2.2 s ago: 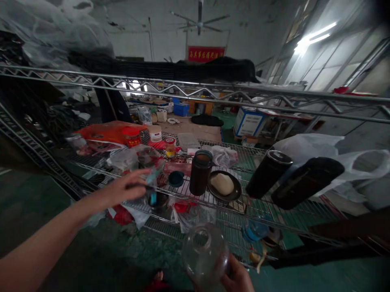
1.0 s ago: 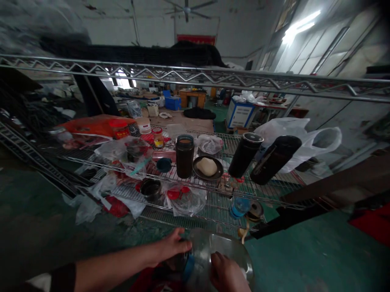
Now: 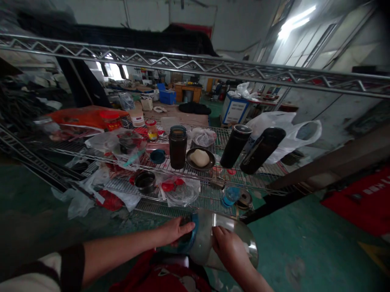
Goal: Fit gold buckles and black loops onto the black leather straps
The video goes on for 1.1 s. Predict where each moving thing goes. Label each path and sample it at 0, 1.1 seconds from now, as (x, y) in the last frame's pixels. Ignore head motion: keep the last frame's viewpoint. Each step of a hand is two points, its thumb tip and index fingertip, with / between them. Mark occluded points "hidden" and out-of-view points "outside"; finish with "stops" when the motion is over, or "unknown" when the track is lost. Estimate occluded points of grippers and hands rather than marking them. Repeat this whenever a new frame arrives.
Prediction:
clear plastic water jug: (223, 240) (205, 235)

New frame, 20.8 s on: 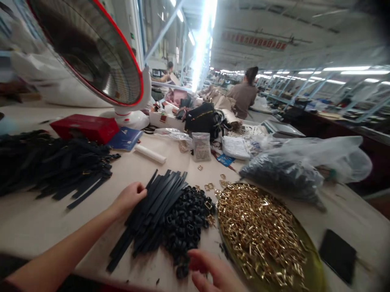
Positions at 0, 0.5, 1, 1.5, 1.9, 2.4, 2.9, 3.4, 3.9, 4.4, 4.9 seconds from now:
black leather strap: (139, 199) (154, 278) outside outside outside outside (169, 281) (170, 266) (163, 289) outside outside
small black loop: hidden hidden (208, 229) (206, 259) (200, 275) outside hidden hidden hidden hidden hidden
gold buckle: hidden hidden hidden hidden hidden hidden (211, 222) (197, 258) (182, 284) (188, 280) outside
left hand: (147, 191)/(145, 193) (175, 261)/(172, 261) (177, 268)/(177, 275) (179, 278)/(183, 283) (185, 288)/outside outside (187, 259)/(184, 276) (190, 259)/(189, 263) (183, 283)/(183, 288) outside outside

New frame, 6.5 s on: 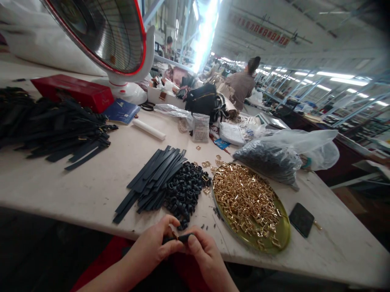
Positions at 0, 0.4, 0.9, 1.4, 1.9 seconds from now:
black leather strap: (169, 239) (165, 234) (168, 232) (160, 235) (167, 237)
small black loop: hidden (201, 187) (206, 208) (192, 219) (193, 227)
left hand: (180, 243)/(178, 238) (179, 231)/(178, 235) (184, 227)/(184, 229) (186, 225)/(184, 227) (187, 231)/(186, 239)
right hand: (190, 234)/(184, 243) (201, 188)/(200, 189) (210, 208)/(210, 210) (198, 223)/(193, 219) (198, 228)/(194, 224)

